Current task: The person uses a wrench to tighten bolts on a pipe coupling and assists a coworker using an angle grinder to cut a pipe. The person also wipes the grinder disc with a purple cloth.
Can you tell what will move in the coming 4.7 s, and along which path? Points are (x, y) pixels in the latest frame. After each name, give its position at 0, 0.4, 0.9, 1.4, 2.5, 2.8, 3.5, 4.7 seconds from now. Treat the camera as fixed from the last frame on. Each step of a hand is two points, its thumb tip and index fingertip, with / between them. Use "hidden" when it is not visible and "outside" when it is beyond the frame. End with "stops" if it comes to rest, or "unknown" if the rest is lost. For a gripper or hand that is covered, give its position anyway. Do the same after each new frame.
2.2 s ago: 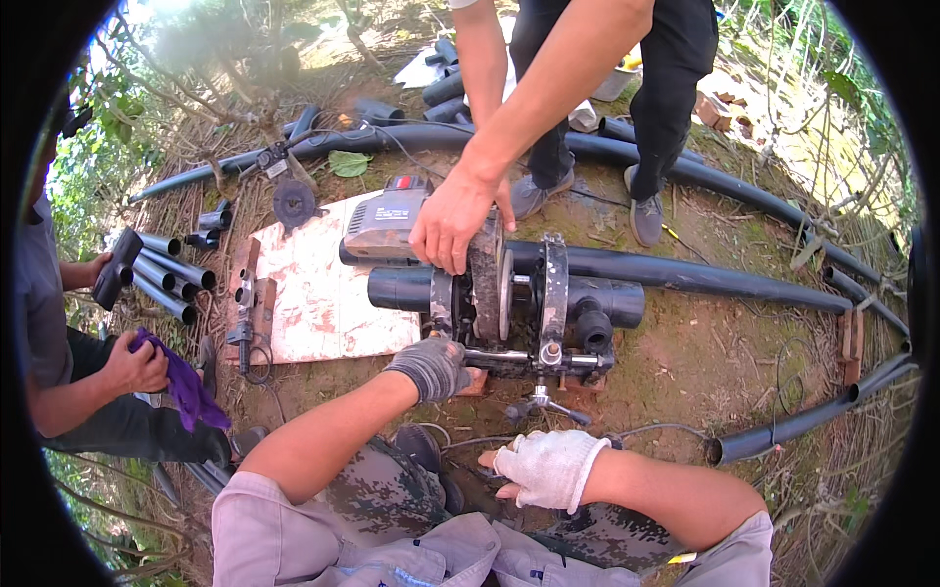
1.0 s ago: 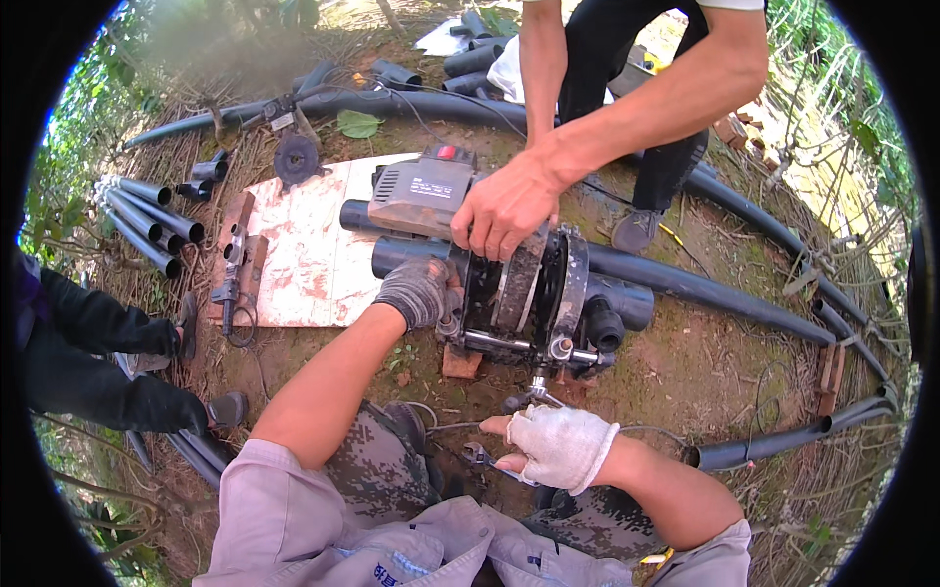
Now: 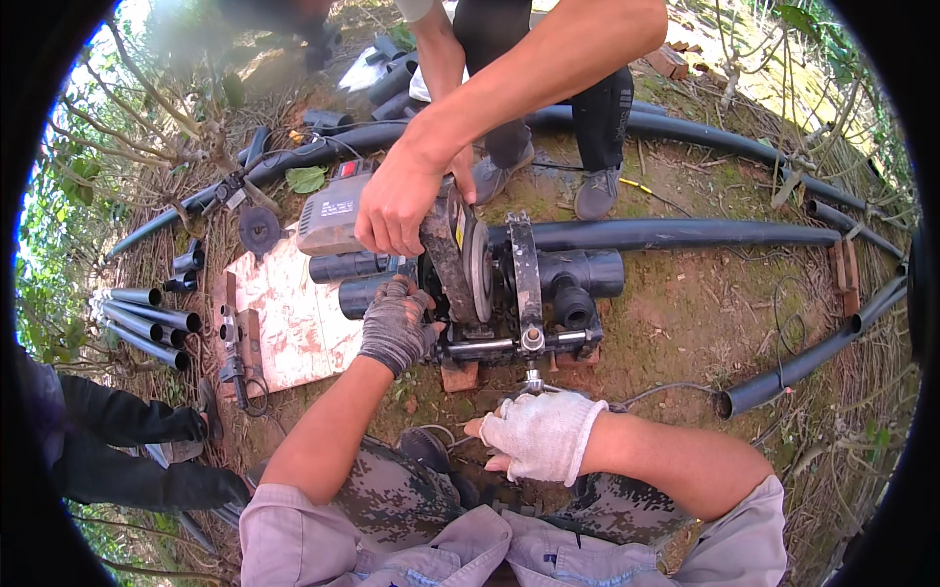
three-spoke metal crank handle: (533, 387) (535, 387) (536, 385) (532, 386) (536, 387) (546, 384) (562, 416) (520, 409)
curly black plastic shavings: hidden hidden hidden hidden (467, 309) (372, 387) hidden hidden
sliding pipe clamp holding black tee fitting: (527, 282) (527, 282) (527, 282) (527, 282) (527, 282) (527, 282) (527, 282) (494, 287)
left hand: (438, 332)/(427, 307) (453, 329)/(432, 306) (444, 318)/(441, 308) (486, 305)/(485, 298) (439, 332)/(427, 323) (325, 400)/(317, 397) (357, 513)/(355, 513) (370, 509)/(370, 505)
right hand: (494, 463)/(480, 428) (496, 463)/(484, 429) (502, 461)/(488, 426) (507, 459)/(491, 421) (555, 452)/(558, 425) (590, 417)/(601, 399) (593, 420)/(600, 412) (540, 397)/(536, 407)

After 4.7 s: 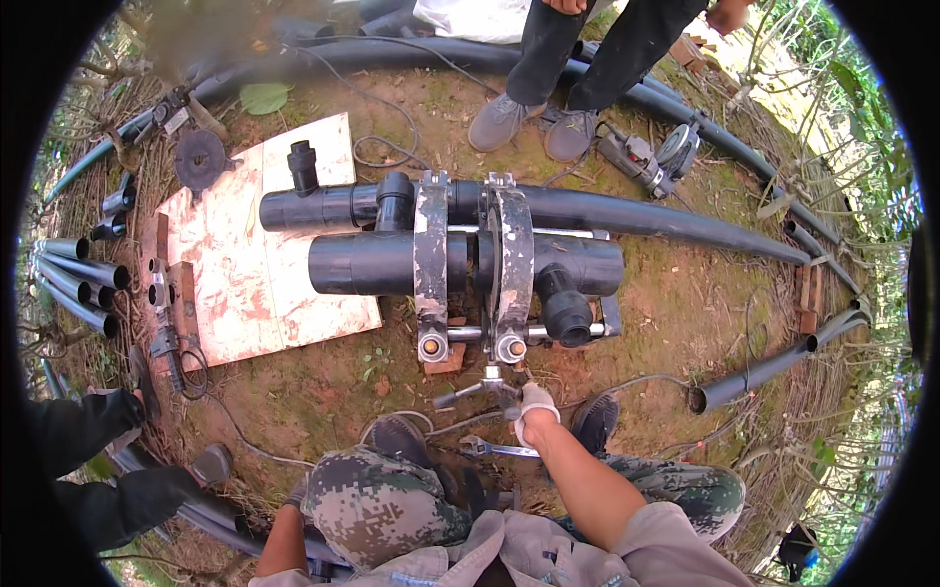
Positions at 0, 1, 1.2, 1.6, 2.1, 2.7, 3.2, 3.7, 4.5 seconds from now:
three-spoke metal crank handle: (492, 384) (488, 389) (489, 390) (488, 392) (481, 376) (474, 373) (481, 372) (498, 375) (508, 385)
sliding pipe clamp holding black tee fitting: (514, 264) (511, 258) (509, 260) (509, 260) (509, 260) (509, 260) (509, 260) (523, 266) (543, 283)
left hand: (328, 491)/(326, 485) (354, 315)/(346, 296) (421, 255)/(425, 217) (477, 262)/(479, 222) (463, 257)/(458, 228) (456, 281)/(460, 218) (450, 284)/(459, 224) (488, 220)/(471, 176) (352, 209)/(343, 203)
right hand: (526, 381)/(521, 392) (472, 390)/(465, 402) (472, 391)/(464, 400) (474, 392)/(461, 395) (470, 379)/(462, 389) (465, 379)/(459, 385) (477, 375)/(473, 386) (549, 372)/(547, 379) (512, 389)/(520, 385)

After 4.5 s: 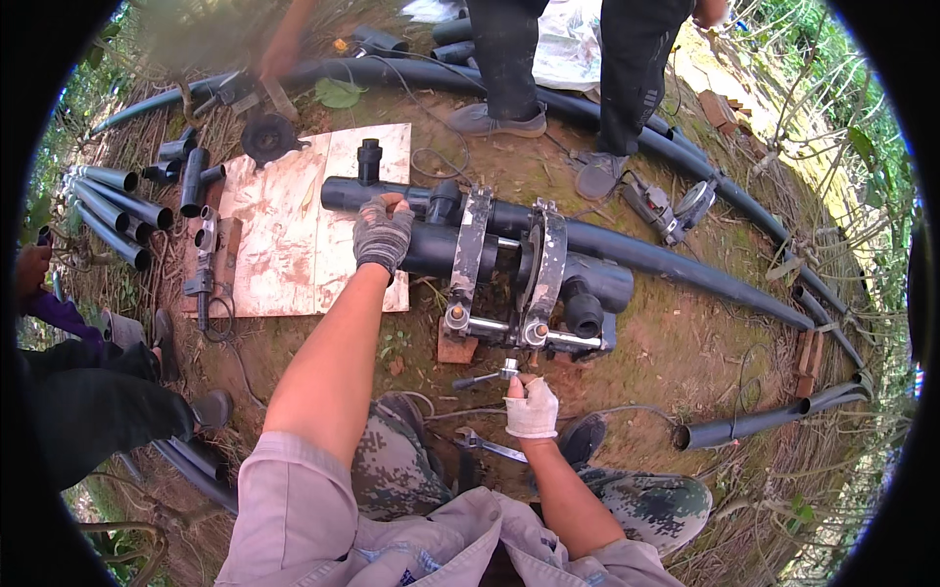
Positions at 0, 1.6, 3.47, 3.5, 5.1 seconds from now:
grinder-like tool with dark round plate: (260, 122) (260, 122) (472, 25) (480, 24) outside
silver adjustable wrench: (491, 446) hidden (458, 445) (463, 440) hidden
left hand: (402, 205)/(395, 199) (355, 149)/(352, 146) outside outside unknown
right hand: (511, 381)/(518, 379) (519, 378)/(523, 382) (475, 457)/(476, 447) (480, 454)/(482, 444) (481, 455)/(477, 432)

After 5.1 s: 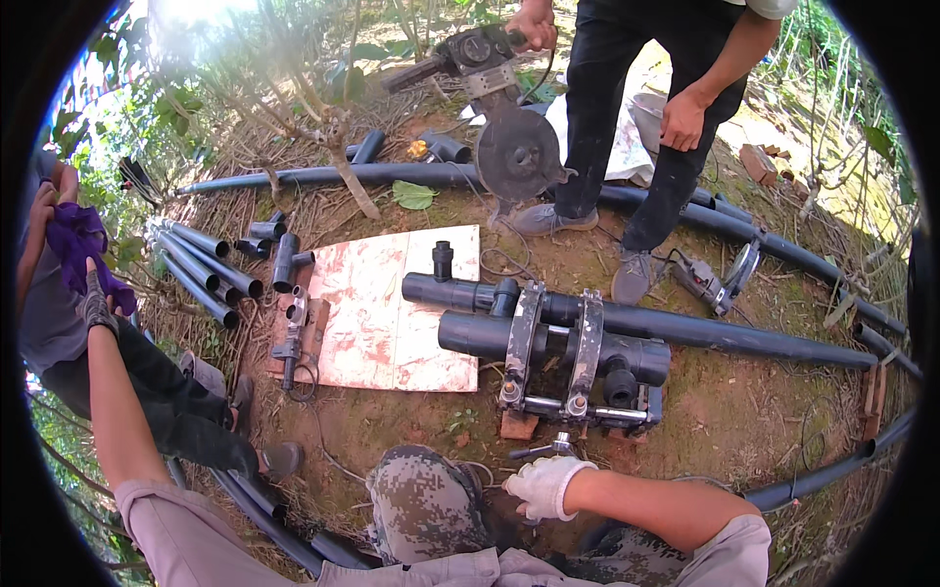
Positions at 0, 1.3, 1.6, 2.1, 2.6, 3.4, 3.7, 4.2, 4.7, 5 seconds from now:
purple cloth: (84, 249) (628, 385) (638, 356) (663, 352) (762, 338) (711, 352) (672, 346) (610, 373) (544, 391) (604, 271)
grinder-like tool with dark round plate: (502, 110) (502, 110) (482, 134) (505, 165) (573, 235) (525, 268) (529, 275) stops
left hand: (88, 264)/(94, 294) (486, 317)/(481, 254) (378, 104)/(372, 68) (435, 134)/(400, 138) (485, 232)/(456, 247) (448, 270)/(433, 270) (456, 281)/(443, 269) (463, 281)/(445, 279) stops
right hand: (524, 510)/(523, 491) (639, 376)/(662, 322) (644, 356)/(672, 306) (673, 345)/(695, 306) (782, 314)/(793, 290) (722, 331)/(732, 307) (677, 335)/(690, 303) (548, 400)/(548, 397) (574, 403)/(560, 389) (626, 295)/(620, 279)

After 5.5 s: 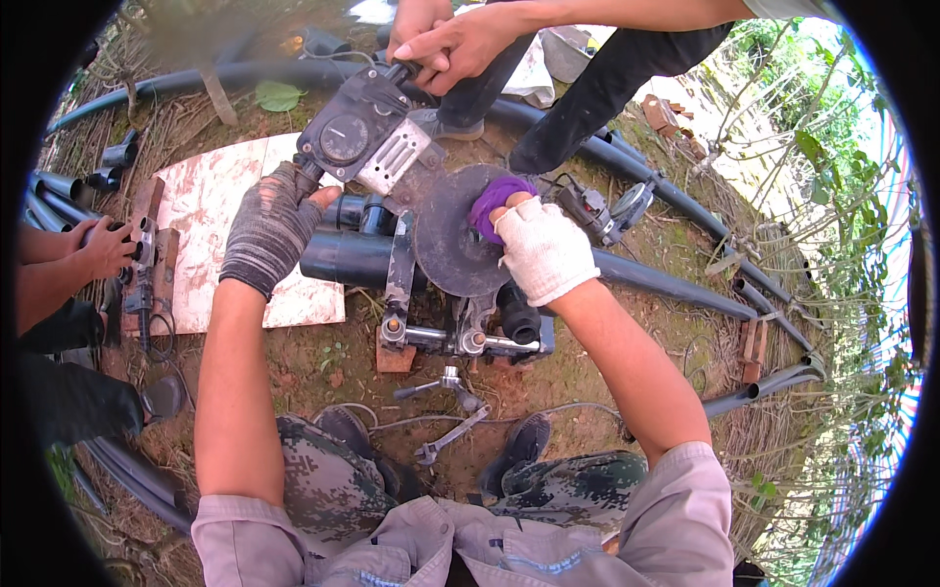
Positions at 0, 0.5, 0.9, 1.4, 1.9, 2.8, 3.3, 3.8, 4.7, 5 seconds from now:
purple cloth: (496, 205) (480, 266) (460, 311) (475, 309) (503, 266) (511, 201) (527, 292) (634, 370) (579, 388) (542, 386)
grinder-like tool with dark round plate: (419, 185) (419, 186) (420, 186) (424, 185) (417, 183) (420, 182) (434, 180) (560, 166) (623, 53) (623, 53)
left hand: (332, 191)/(317, 181) (331, 192)/(316, 181) (332, 191)/(315, 181) (335, 190)/(315, 182) (330, 190)/(310, 181) (330, 192)/(310, 183) (343, 177)/(319, 163) (672, 4)/(666, 36) (501, 337)/(499, 289) (541, 434)/(549, 337)
right hand: (515, 248)/(507, 225) (508, 275)/(496, 250) (487, 323)/(468, 308) (504, 320)/(491, 307) (524, 286)/(516, 264) (514, 235)/(512, 213) (545, 328)/(538, 310) (653, 345)/(658, 331) (585, 379)/(587, 356) (560, 399)/(540, 348)

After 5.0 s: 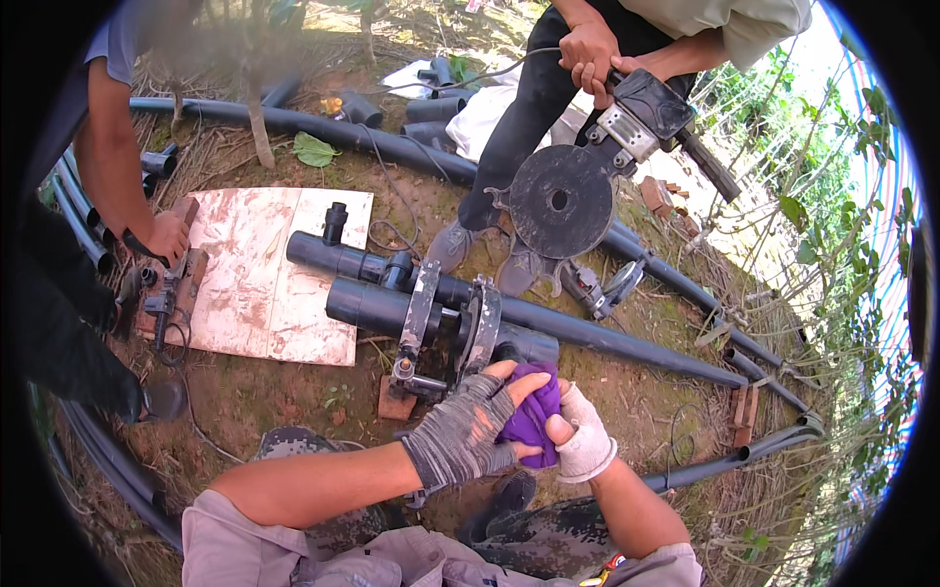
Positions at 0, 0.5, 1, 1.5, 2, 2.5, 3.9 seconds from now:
purple cloth: (532, 414) (414, 242) (345, 258) (384, 280) (478, 260) (482, 342) (459, 286)
grinder-like tool with dark round plate: (604, 157) (604, 157) (557, 199) (542, 230) (534, 236) stops
left hand: (530, 456)/(539, 372) (415, 237)/(402, 187) (349, 288)/(304, 205) (368, 292)/(373, 248) (458, 287)/(478, 247) (463, 343)/(486, 331) (453, 306)/(450, 273)
right hand: (546, 423)/(532, 387) (692, 202)/(717, 178) (667, 214)/(678, 226) (640, 246)/(661, 255) (625, 260)/(646, 265) (625, 263)/(646, 265) (620, 267)/(639, 266)

